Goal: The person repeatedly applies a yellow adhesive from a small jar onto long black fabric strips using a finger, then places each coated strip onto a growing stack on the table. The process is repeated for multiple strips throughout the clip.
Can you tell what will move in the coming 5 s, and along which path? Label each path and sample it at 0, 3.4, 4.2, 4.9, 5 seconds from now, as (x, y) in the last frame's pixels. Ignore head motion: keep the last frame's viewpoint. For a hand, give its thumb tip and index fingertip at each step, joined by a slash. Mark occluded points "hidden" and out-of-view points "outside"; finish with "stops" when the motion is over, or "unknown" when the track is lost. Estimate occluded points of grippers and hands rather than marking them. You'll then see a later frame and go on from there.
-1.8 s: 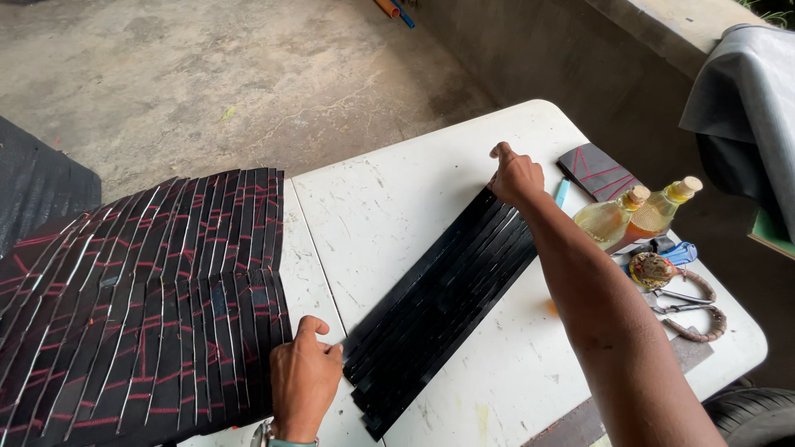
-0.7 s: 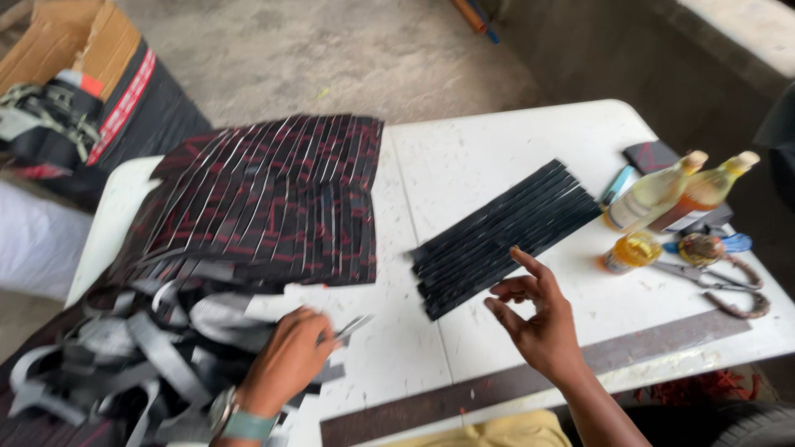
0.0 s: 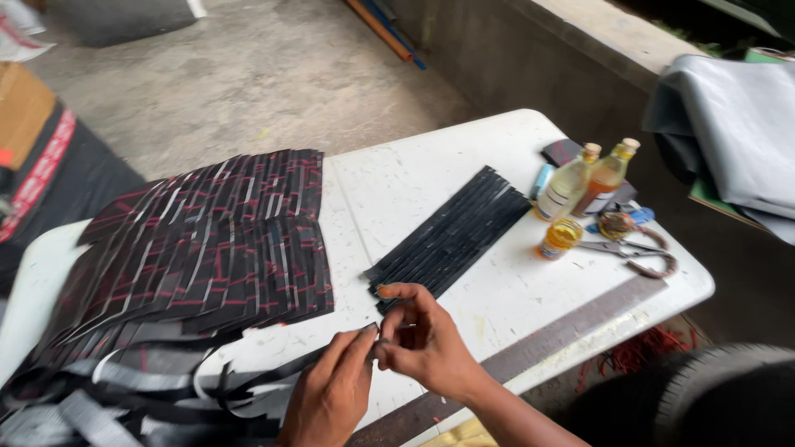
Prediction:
long black fabric strip: (276, 372) (523, 369) (521, 354) (512, 368) (510, 369)
left hand: (370, 360)/(372, 323) (407, 415)/(404, 406) (423, 407)/(414, 397) (415, 412)/(407, 399) (415, 412)/(409, 399)
right hand: (373, 360)/(380, 288) (640, 376)/(614, 316) (561, 381)/(545, 351) (578, 249)/(563, 233) (575, 248)/(564, 235)

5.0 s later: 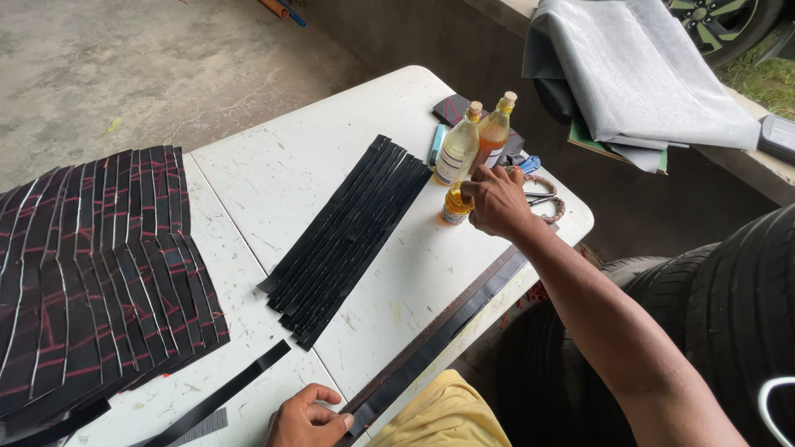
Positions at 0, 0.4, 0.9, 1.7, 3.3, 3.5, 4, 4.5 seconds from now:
long black fabric strip: (434, 346) (438, 337) (439, 340) (434, 339) (433, 350) (380, 292) (319, 220) (324, 208)
long black fabric strip: (221, 396) (221, 396) (221, 396) (221, 396) (221, 396) (221, 396) (221, 396) (204, 409)
left hand: (344, 420)/(337, 406) (351, 418)/(340, 404) (349, 426)/(339, 410) (347, 424)/(338, 406) (336, 405)/(341, 399) (296, 397)/(295, 388) (248, 297)/(225, 287) (259, 268)/(242, 259)
right hand: (477, 214)/(465, 202) (482, 379)/(462, 287) (466, 423)/(457, 332) outside/(391, 391) (503, 242)/(512, 213) (473, 161)/(481, 120) (387, 126)/(385, 103) (382, 127)/(379, 110)

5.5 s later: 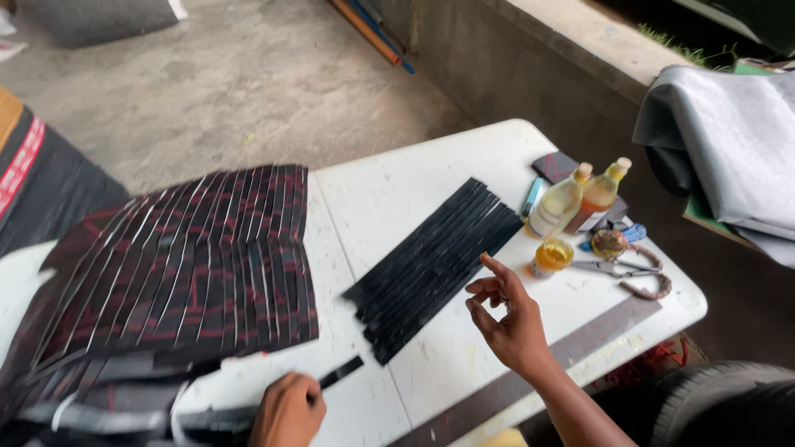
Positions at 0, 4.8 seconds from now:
right hand: (471, 302)/(486, 252) (608, 438)/(581, 376)

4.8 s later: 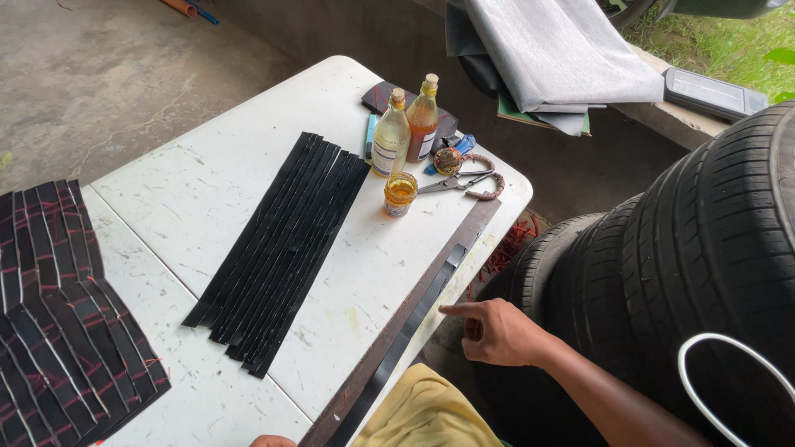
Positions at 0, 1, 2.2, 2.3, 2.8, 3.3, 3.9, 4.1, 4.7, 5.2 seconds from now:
long black fabric strip: hidden (382, 359) (393, 324) (394, 322) (394, 326) (395, 320) (395, 321) (397, 319) (411, 314) (413, 313)
right hand: (472, 344)/(442, 299) (441, 415)/(406, 340) (453, 351)/(442, 309) (454, 351)/(445, 307) (418, 424)/(389, 352) (397, 430)/(368, 371) outside/(334, 425) outside (400, 434)/(368, 402) (503, 218)/(505, 168)

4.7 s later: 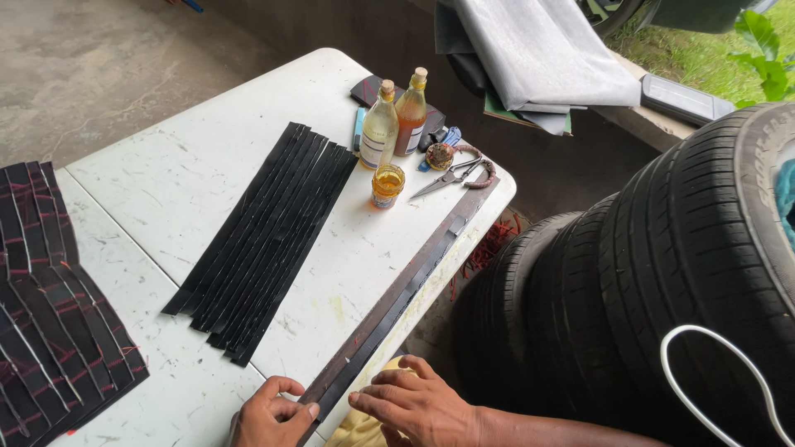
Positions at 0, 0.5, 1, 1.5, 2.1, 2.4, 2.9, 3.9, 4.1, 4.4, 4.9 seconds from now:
long black fabric strip: (395, 309) (397, 308) (395, 315) (381, 283) (228, 232) (233, 206) (235, 200) hidden hidden hidden hidden
left hand: (314, 408)/(300, 397) (317, 407)/(299, 397) (316, 412)/(307, 400) (280, 417)/(273, 407) (156, 352)/(126, 348) (158, 291)/(135, 283) (163, 281)/(143, 268) outside outside (222, 424)/(200, 422) (279, 399)/(271, 397)
right hand: (383, 425)/(353, 393) (487, 215)/(490, 166) (466, 221)/(467, 171) (445, 161)/(460, 100) (291, 107)/(287, 76) (293, 111)/(294, 84) (292, 117)/(289, 92) (303, 211)/(299, 165) (310, 313)/(299, 258) (289, 402)/(274, 285) (341, 389)/(330, 274)

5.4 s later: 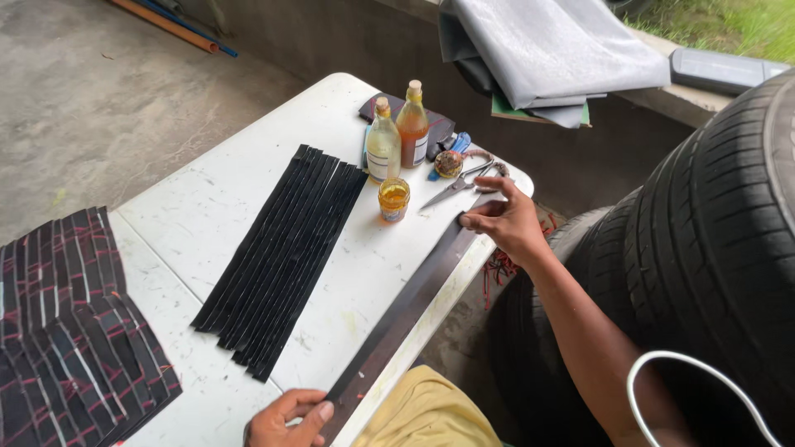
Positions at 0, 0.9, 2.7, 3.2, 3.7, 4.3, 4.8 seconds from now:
long black fabric strip: (395, 312) (428, 304) (434, 309) (429, 303) (421, 303) (413, 309) (404, 308)
left hand: (330, 401)/(325, 398) (363, 393)/(349, 395) (351, 396)/(334, 393) unknown
right hand: (462, 217)/(474, 182) (487, 217)/(497, 184) (498, 256)/(488, 202) (508, 256)/(500, 216) (496, 282)/(481, 233) (471, 327)/(450, 264) (446, 360)/(423, 294)

